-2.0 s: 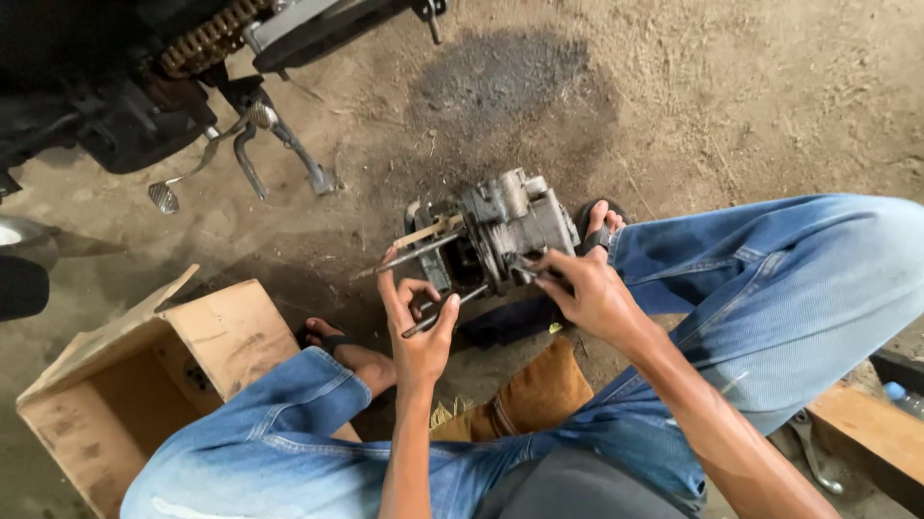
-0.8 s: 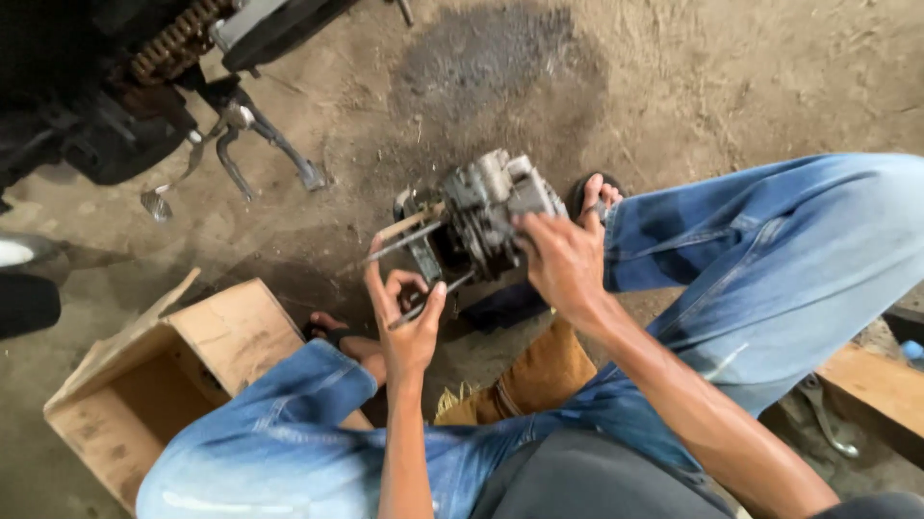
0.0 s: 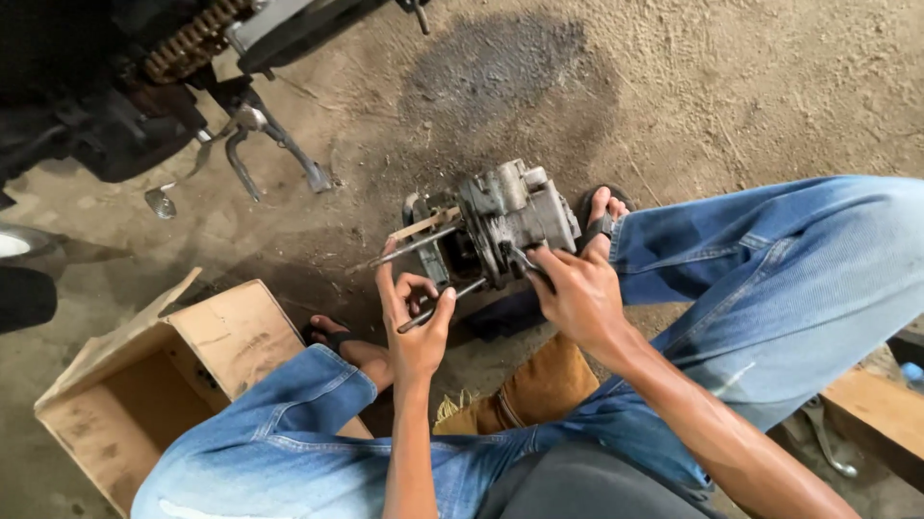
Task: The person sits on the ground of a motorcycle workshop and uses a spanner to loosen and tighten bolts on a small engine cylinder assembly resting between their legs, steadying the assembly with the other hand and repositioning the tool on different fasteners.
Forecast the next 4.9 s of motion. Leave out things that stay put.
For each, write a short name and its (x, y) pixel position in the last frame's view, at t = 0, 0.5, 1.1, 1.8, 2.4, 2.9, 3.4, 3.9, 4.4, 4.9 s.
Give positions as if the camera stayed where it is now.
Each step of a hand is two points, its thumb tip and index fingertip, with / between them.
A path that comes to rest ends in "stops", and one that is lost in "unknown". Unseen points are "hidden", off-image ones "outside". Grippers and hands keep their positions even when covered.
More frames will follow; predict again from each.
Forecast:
slim metal spanner tool: (533, 270) (537, 244) (560, 285) (550, 277) (551, 276) (553, 275) (557, 285) (558, 268) (555, 269) (556, 289)
right hand: (532, 275)/(533, 258) (526, 248)/(528, 229) (558, 298)/(549, 273) (551, 284)/(540, 260) (553, 282)/(538, 257) (553, 280)/(544, 263) (555, 293)/(543, 268) (557, 275)/(548, 253) (554, 275)/(548, 259) (551, 297)/(545, 272)

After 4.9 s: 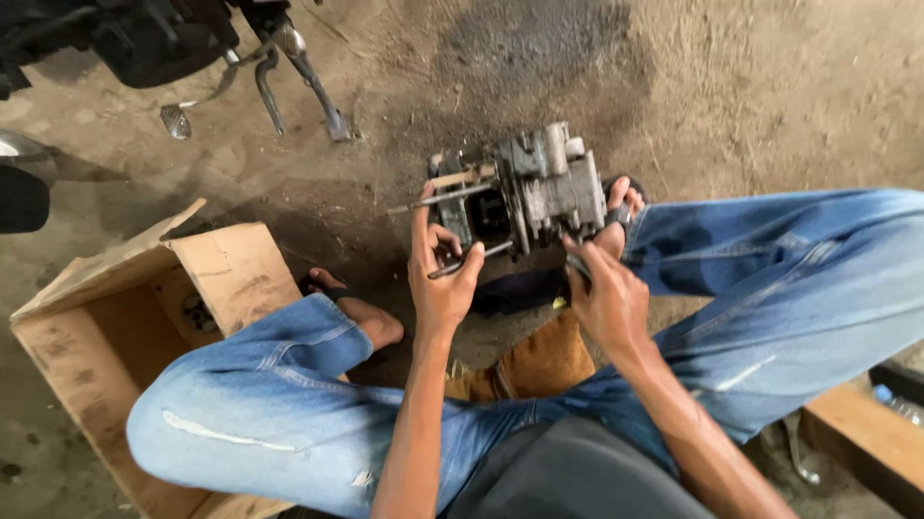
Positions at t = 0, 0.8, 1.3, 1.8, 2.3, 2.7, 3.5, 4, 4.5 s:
slim metal spanner tool: (576, 262) (569, 244) (571, 257) (583, 266) (586, 249) (579, 257) (578, 253) (581, 255) (585, 242)
right hand: (569, 270)/(568, 243) (564, 251)/(562, 228) (571, 274)/(565, 235) (580, 274)/(580, 252) (580, 251)/(583, 231) (586, 268)/(597, 241) (580, 264)/(577, 244) (587, 262)/(584, 250) (583, 241)/(584, 222)

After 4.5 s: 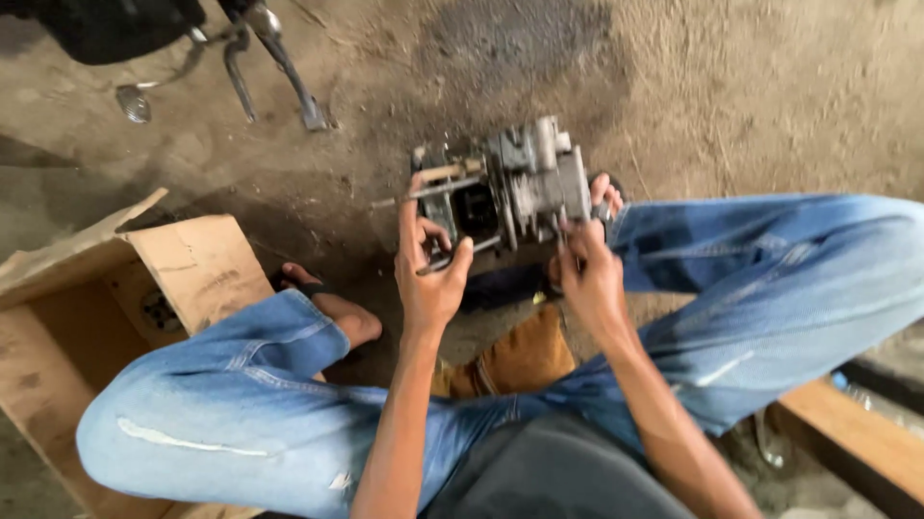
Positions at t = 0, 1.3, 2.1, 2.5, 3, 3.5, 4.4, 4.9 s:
slim metal spanner tool: (567, 245) (565, 248) (570, 250) (567, 252) (563, 251) (571, 273) (569, 246) (562, 271)
right hand: (566, 245)/(567, 226) (567, 258)/(565, 235) (563, 249)/(562, 227) (572, 262)/(573, 240) (564, 261)/(565, 242) (571, 282)/(564, 260) (564, 252)/(566, 228) (555, 274)/(553, 247)

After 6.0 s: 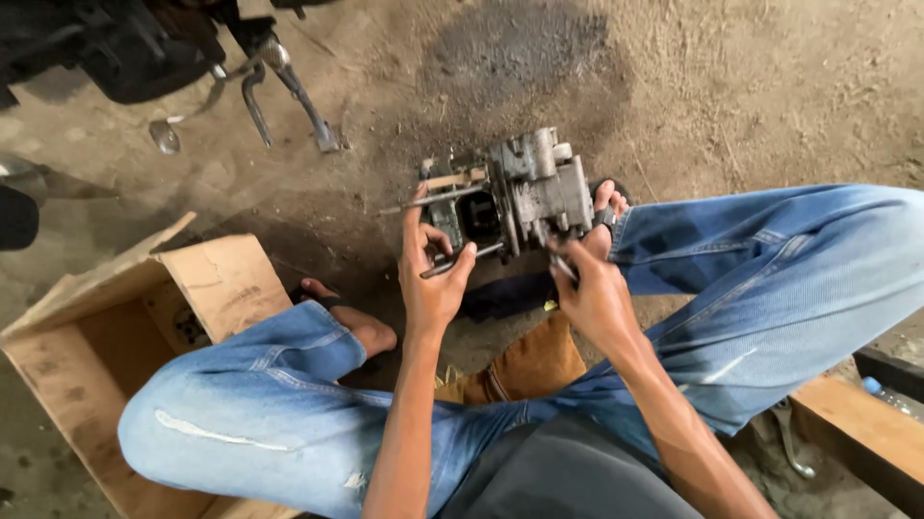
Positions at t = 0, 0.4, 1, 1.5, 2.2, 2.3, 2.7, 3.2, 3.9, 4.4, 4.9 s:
slim metal spanner tool: (563, 268) (564, 280) (575, 272) (567, 269) (588, 279) (586, 259) (576, 273) (575, 271) (574, 268) (573, 258) (572, 248)
right hand: (557, 268)/(555, 246) (558, 282)/(551, 258) (564, 274)/(564, 251) (560, 269)/(560, 251) (580, 289)/(579, 263) (581, 270)/(578, 241) (571, 282)/(565, 260) (566, 273)/(564, 251) (566, 270)/(565, 247) (564, 261)/(563, 240) (560, 250)/(557, 229)

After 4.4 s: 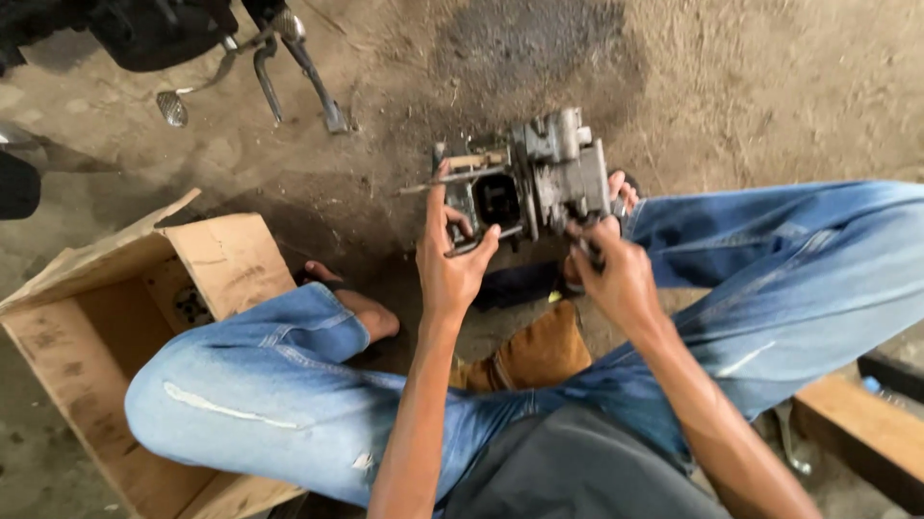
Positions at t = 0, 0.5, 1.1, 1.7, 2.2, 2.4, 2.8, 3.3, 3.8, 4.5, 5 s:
slim metal spanner tool: (585, 247) (584, 237) (585, 247) (578, 228) (580, 200) (581, 233) (584, 217) (583, 216) (583, 207) (574, 194) (576, 213)
right hand: (575, 249)/(575, 228) (572, 238)/(570, 217) (575, 246)/(574, 225) (573, 230)/(571, 203) (580, 194)/(575, 170) (585, 231)/(572, 213) (582, 214)/(573, 199) (579, 216)/(580, 195) (577, 207)/(574, 185) (569, 196)/(567, 179) (576, 210)/(580, 192)

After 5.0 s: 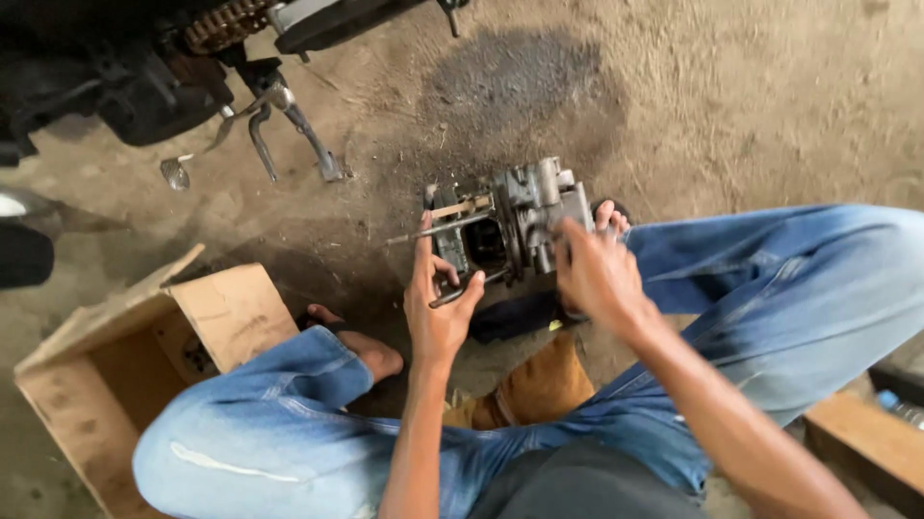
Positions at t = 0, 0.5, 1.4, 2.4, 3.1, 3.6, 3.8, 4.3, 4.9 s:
slim metal spanner tool: (560, 249) (556, 258) hidden (558, 233) (556, 233) (565, 269) (584, 266) (564, 249) (569, 268)
right hand: (560, 247)/(563, 229) (557, 263)/(553, 247) (563, 228)/(559, 224) (552, 236)/(550, 221) (550, 237)/(548, 221) (565, 284)/(552, 247) (576, 279)/(572, 243) (566, 254)/(561, 227) (566, 273)/(563, 251)

